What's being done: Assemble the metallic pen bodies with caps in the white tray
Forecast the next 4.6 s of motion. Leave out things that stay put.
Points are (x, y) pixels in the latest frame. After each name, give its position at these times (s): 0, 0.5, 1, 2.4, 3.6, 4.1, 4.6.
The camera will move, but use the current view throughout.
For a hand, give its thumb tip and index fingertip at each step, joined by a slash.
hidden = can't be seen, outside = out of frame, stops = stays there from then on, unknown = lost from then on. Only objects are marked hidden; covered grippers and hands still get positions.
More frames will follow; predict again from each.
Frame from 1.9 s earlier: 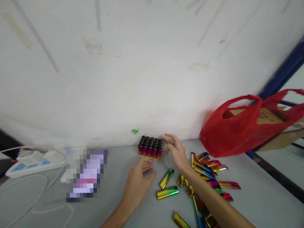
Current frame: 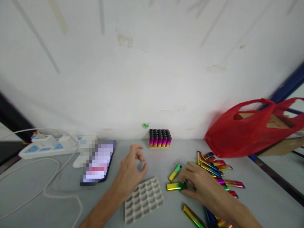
white slotted tray: (143, 199) (145, 208) (163, 193) stops
green-gold metallic lighter: (176, 186) (177, 180) (179, 157) (181, 166) (173, 167) (170, 168) (170, 168)
left hand: (144, 164)/(143, 151) (154, 192)/(155, 181) (159, 174)/(158, 177) (160, 174)/(159, 176) stops
right hand: (183, 192)/(180, 186) (178, 181)/(177, 176) (179, 148)/(171, 150) (179, 159)/(180, 178) (172, 162)/(169, 165) (188, 161)/(184, 153) (198, 168)/(195, 153)

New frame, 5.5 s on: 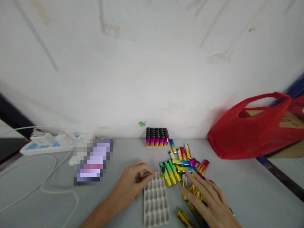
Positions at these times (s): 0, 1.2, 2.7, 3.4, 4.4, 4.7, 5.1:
blue-gold metallic lighter: (173, 146) (173, 146) (172, 148) (183, 163) (185, 166) stops
green-gold metallic lighter: (166, 175) (169, 190) (183, 208) stops
green-gold metallic lighter: (170, 173) (174, 190) (184, 200) stops
green-gold metallic lighter: (175, 171) (176, 177) (184, 192) hidden hidden hidden hidden
right hand: (188, 215)/(180, 186) (187, 206)/(167, 191) (173, 150)/(172, 149) (183, 152)/(183, 172) (186, 158)/(187, 179) (186, 158)/(187, 178) (184, 158)/(185, 179)

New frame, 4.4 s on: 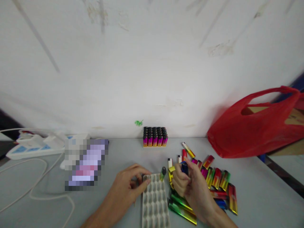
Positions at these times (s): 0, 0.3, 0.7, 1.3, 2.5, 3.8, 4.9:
blue-gold metallic lighter: (184, 168) (185, 168) (183, 169) (184, 169) (175, 176) (147, 176) (146, 177)
left hand: (150, 179)/(152, 180) (151, 178)/(153, 180) (150, 179)/(153, 179) (151, 179)/(152, 180) (151, 186)/(150, 173) (151, 184)/(149, 184) (152, 186)/(145, 191)
right hand: (185, 159)/(187, 181) (186, 159)/(187, 181) (183, 159)/(185, 182) (183, 159)/(183, 181) (175, 179)/(169, 175) (143, 180)/(145, 171) (187, 139)/(188, 151)

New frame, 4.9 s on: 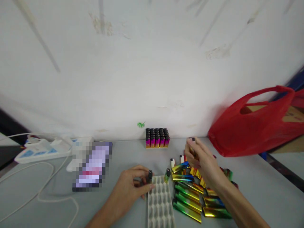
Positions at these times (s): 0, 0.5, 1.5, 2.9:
silver-gold metallic lighter: (194, 146) (188, 161) (187, 161) (186, 163)
left hand: (156, 186)/(150, 191) (156, 185)/(150, 191) (156, 185)/(154, 187) (156, 185)/(155, 181)
right hand: (189, 139)/(190, 150) (185, 154)/(191, 172) (186, 153)/(190, 173) (186, 153)/(179, 164)

